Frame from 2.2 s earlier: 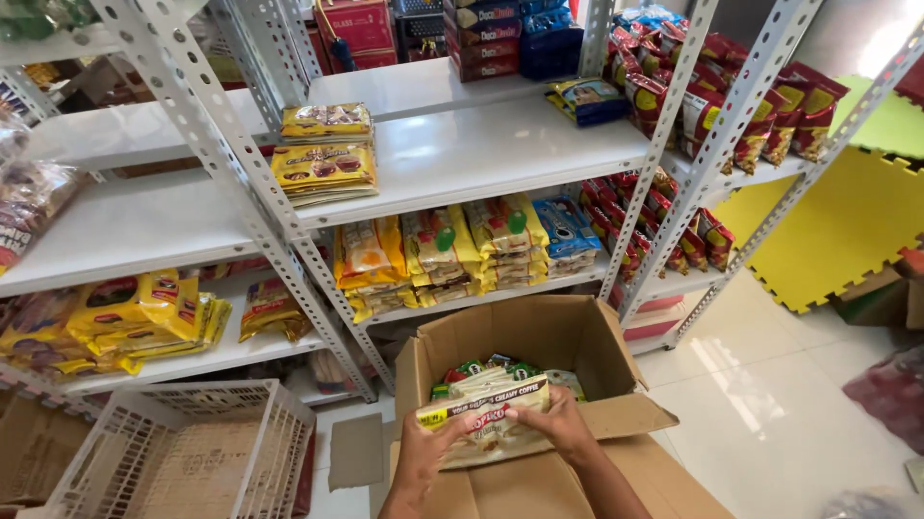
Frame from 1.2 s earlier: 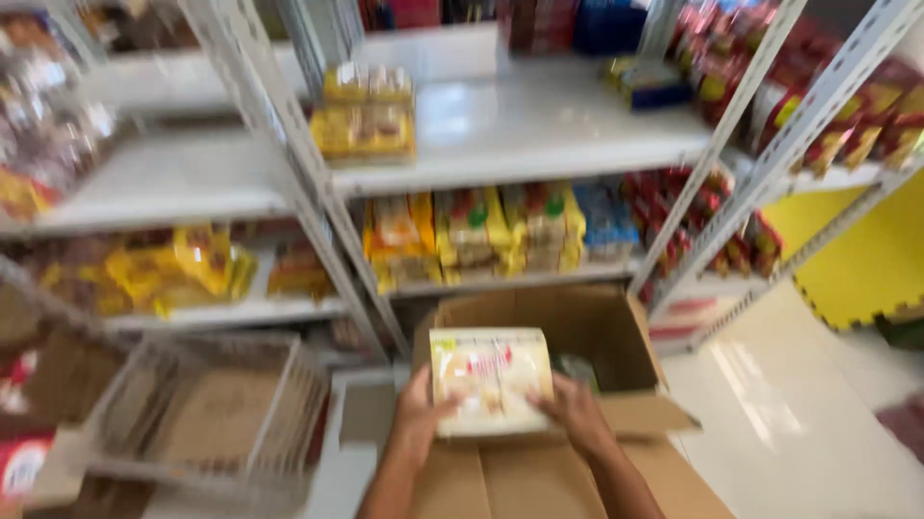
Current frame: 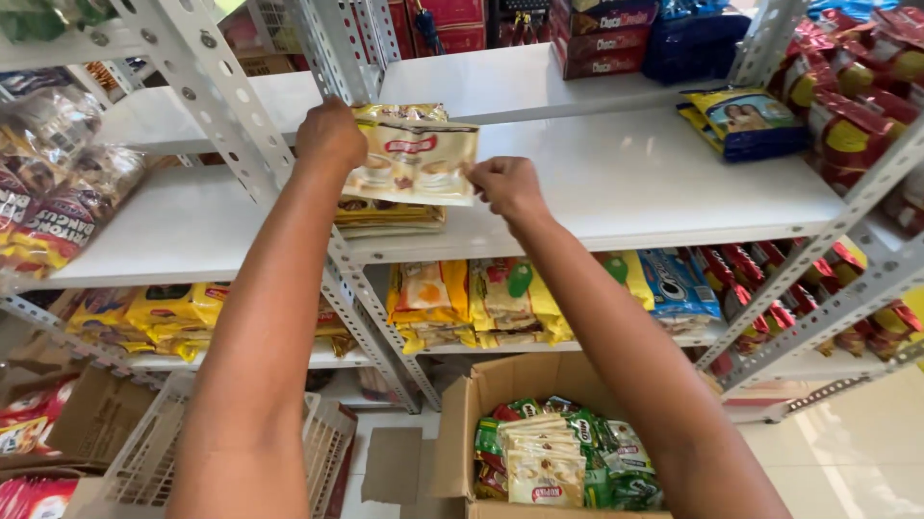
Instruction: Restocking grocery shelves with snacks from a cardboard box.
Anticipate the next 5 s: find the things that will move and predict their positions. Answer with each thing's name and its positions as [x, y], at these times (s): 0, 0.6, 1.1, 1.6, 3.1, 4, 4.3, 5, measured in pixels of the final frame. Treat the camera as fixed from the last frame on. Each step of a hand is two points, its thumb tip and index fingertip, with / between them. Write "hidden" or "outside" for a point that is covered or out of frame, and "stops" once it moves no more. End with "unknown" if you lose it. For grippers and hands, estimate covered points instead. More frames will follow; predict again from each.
cream Kopiko Blanca coffee sachet: [410, 161] [392, 181] [393, 182] [356, 197] stops
cream Kopiko Blanca coffee sachet: [546, 480] [546, 480] [546, 480] [546, 480] [537, 480] [577, 436] [542, 481] outside
left hand: [354, 138]/[339, 116] [345, 174]/[330, 147] [340, 146]/[335, 133] unknown
right hand: [464, 167]/[471, 186] [435, 178]/[445, 193] [437, 178]/[454, 196] [476, 241]/[487, 258] [540, 461]/[543, 440] [596, 464]/[590, 445] outside/[561, 490] outside

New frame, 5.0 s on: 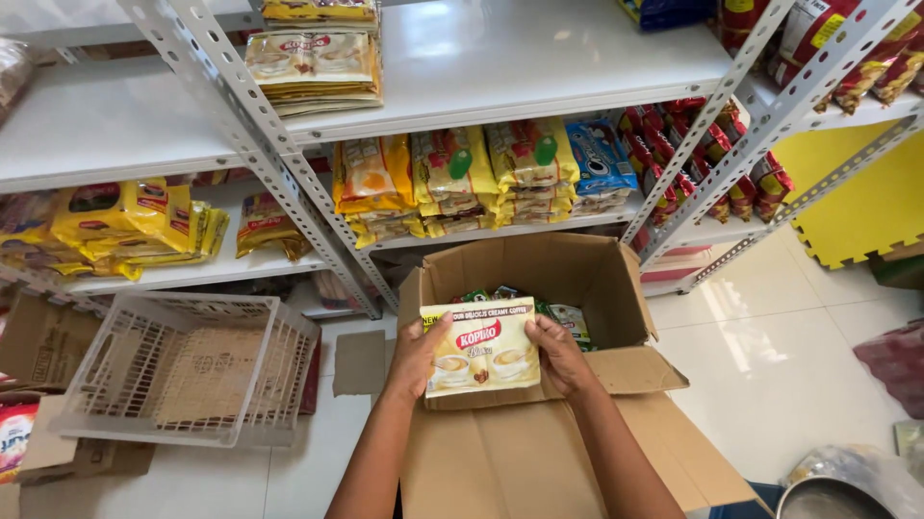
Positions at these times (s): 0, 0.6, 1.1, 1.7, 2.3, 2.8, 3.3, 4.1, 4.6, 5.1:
cream Kopiko Blanca coffee sachet: [479, 346] [478, 355] [489, 326] [506, 259] [494, 191] [463, 40] outside [334, 37] [332, 39] hidden
left hand: [448, 319]/[455, 319] [441, 329]/[453, 325] [465, 345]/[464, 324] [472, 282]/[469, 268] [454, 240]/[449, 233] [395, 95]/[384, 87] outside [277, 32]/[268, 33] [272, 43]/[264, 41] [365, 126]/[364, 124]
right hand: [525, 324]/[516, 324] [520, 327]/[519, 328] [527, 314]/[528, 296] [552, 253]/[554, 252] [546, 199]/[554, 205] [532, 58]/[535, 66] outside/[425, 2] [366, 29]/[376, 47] [365, 35]/[387, 50] [425, 60]/[436, 78]

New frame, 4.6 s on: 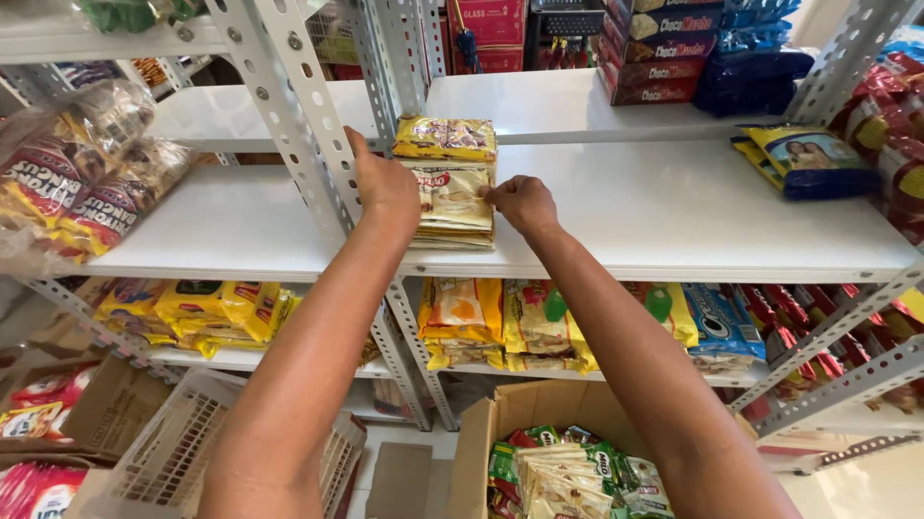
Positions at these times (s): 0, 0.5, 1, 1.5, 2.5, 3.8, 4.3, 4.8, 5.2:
cream Kopiko Blanca coffee sachet: [449, 195] hidden hidden hidden [429, 205] stops
cream Kopiko Blanca coffee sachet: [571, 500] [571, 500] [571, 500] [556, 501] [579, 454] outside outside outside outside
left hand: [390, 195]/[383, 191] [472, 294]/[471, 291] [511, 495]/[516, 493] [499, 500]/[506, 487] [512, 502]/[513, 488] outside/[546, 518] outside outside outside
right hand: [482, 191]/[501, 203] [557, 246]/[565, 263] [603, 466]/[599, 467] [577, 488]/[578, 476] [609, 481]/[618, 484] outside outside outside outside

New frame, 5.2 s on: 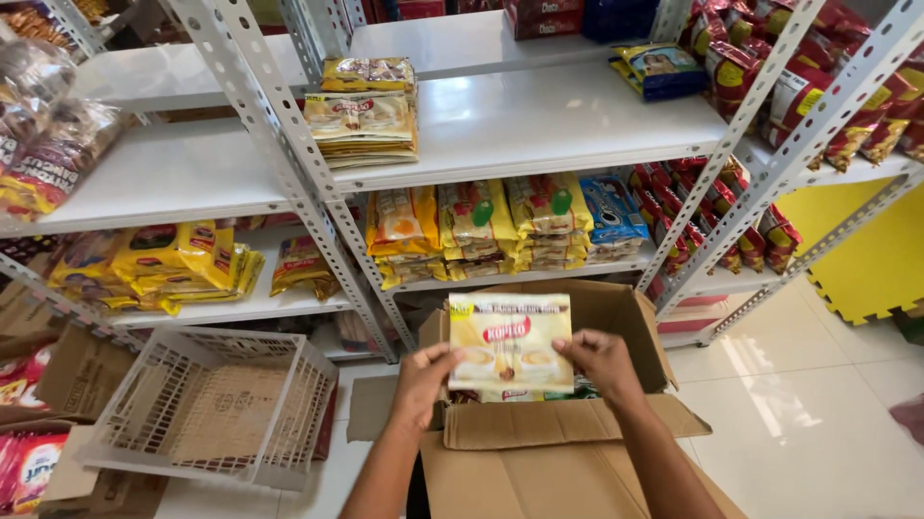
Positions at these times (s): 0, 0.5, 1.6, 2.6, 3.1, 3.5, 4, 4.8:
cream Kopiko Blanca coffee sachet: [510, 342] [480, 195] [370, 73] [375, 83] [354, 63] stops
left hand: [462, 354]/[464, 350] [420, 200]/[417, 190] [332, 57]/[329, 57] [324, 59]/[316, 60] [430, 107]/[437, 85] [441, 314]/[443, 301] [448, 378]/[429, 344] [451, 383]/[430, 348]
right hand: [557, 342]/[567, 357] [538, 202]/[542, 209] [413, 82]/[414, 80] [433, 80]/[435, 85] [458, 119]/[458, 105] [556, 266]/[557, 260] [561, 335]/[569, 338] [524, 364]/[517, 353]

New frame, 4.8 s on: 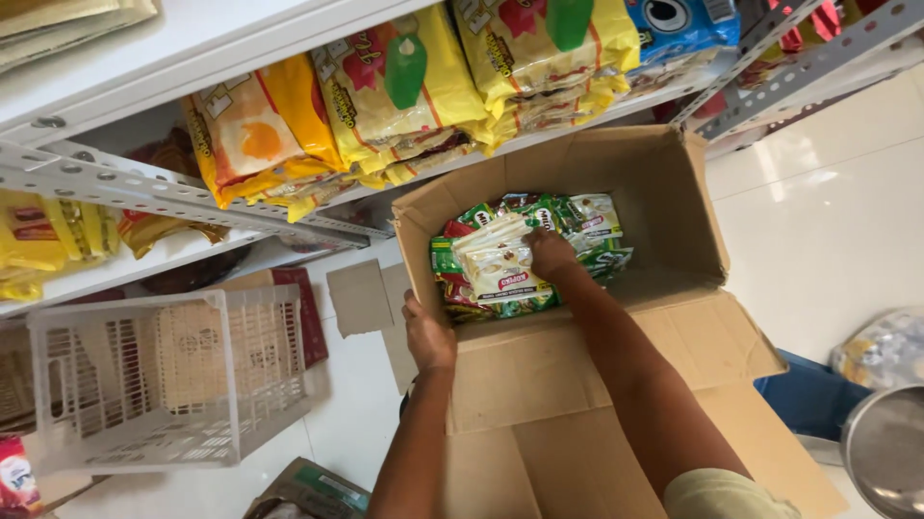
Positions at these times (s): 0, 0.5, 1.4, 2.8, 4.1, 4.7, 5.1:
cream Kopiko Blanca coffee sachet: [504, 270] [502, 278] [512, 295] outside outside outside outside
left hand: [446, 328]/[408, 290] [448, 325]/[411, 287] [494, 298]/[481, 264] [488, 496]/[490, 433] outside/[475, 453] [480, 504]/[467, 439] [468, 468]/[463, 425]
right hand: [537, 258]/[527, 242] [530, 266]/[536, 244] [509, 268]/[504, 260] [568, 460]/[559, 416] outside/[542, 459] [555, 502]/[564, 451] [576, 495]/[586, 448]

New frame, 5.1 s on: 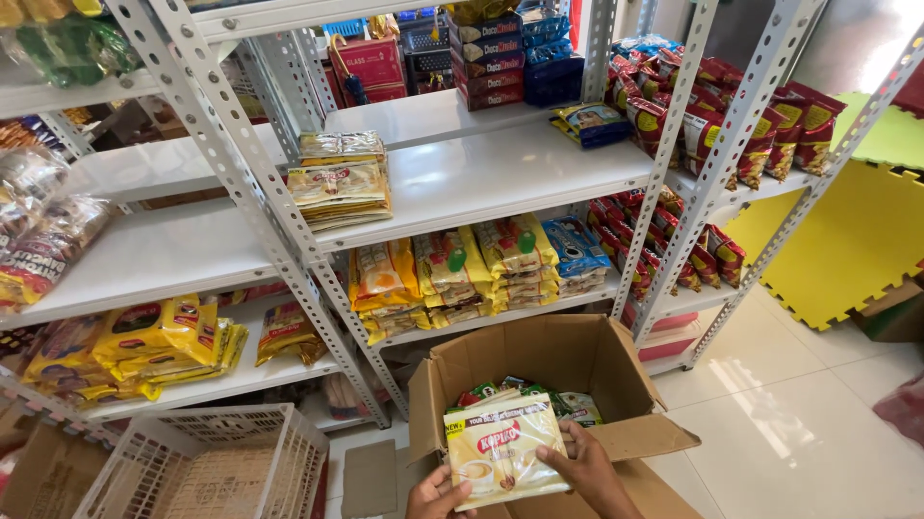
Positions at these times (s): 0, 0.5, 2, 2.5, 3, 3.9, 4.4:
cream Kopiko Blanca coffee sachet: [505, 450] [501, 316] [431, 158] stops
left hand: [469, 481]/[466, 465] [456, 351]/[443, 332] [446, 172]/[418, 166] stops
right hand: [538, 449]/[544, 429] [554, 339]/[557, 308] [454, 173]/[452, 161] [453, 171]/[450, 160] [452, 173]/[448, 160] [456, 160]/[454, 154] [437, 150]/[437, 144]

